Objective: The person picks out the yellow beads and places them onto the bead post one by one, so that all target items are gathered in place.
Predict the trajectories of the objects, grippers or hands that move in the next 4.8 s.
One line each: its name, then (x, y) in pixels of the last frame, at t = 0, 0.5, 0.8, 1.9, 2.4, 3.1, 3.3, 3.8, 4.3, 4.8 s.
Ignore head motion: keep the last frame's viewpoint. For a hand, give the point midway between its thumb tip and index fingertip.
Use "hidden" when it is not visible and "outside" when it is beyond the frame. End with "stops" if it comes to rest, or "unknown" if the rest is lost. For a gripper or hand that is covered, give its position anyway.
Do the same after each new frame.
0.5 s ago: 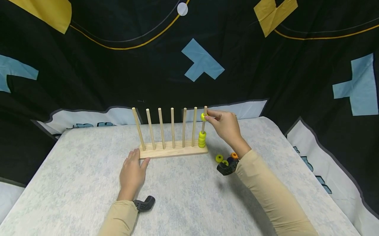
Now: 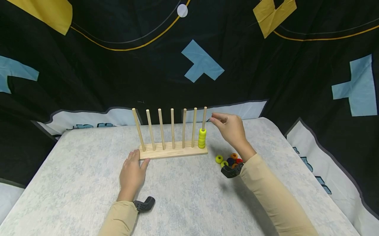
yellow bead: (219, 159) (219, 159) (219, 159) (219, 156) (218, 144) (215, 109) (212, 104) (206, 106) stops
right hand: (206, 117) (213, 133) (212, 147) (212, 156) (211, 144) (209, 108) (206, 103) (200, 104) (198, 107) (198, 108)

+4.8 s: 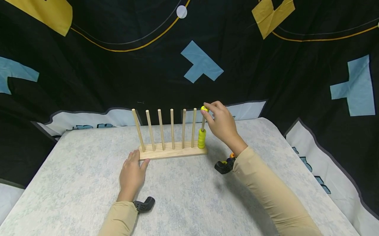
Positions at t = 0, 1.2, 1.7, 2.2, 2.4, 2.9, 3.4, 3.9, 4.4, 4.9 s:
yellow bead: (204, 109) (204, 114) (203, 128) stops
yellow bead: (224, 163) (224, 163) (224, 163) (224, 163) (224, 163) (224, 163) (224, 165) (221, 138) (213, 112) (206, 106)
right hand: (198, 108) (199, 113) (201, 115) (208, 122) (213, 128) (214, 157) (216, 165) (214, 138) (206, 111) (199, 106)

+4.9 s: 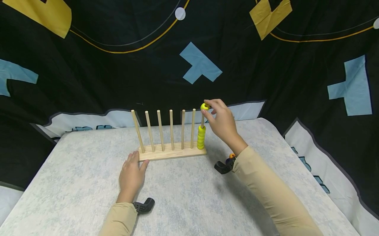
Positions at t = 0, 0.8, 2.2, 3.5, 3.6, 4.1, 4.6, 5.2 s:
yellow bead: (205, 107) (204, 113) (202, 124) stops
yellow bead: (244, 167) (244, 167) (244, 167) (244, 165) (245, 164) (247, 163) (236, 137) (212, 108)
right hand: (198, 107) (197, 112) (213, 118) (236, 162) (237, 162) (238, 162) (228, 136) (206, 107)

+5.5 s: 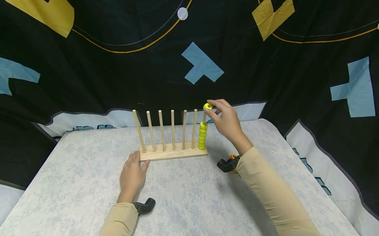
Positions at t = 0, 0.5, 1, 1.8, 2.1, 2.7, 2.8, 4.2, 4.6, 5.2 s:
yellow bead: (208, 107) (205, 110) (206, 110) (205, 111) (205, 113) (205, 115) (205, 115) (204, 121) stops
right hand: (201, 106) (198, 110) (198, 110) (198, 110) (198, 111) (199, 114) (199, 114) (204, 116) (200, 130) (193, 146)

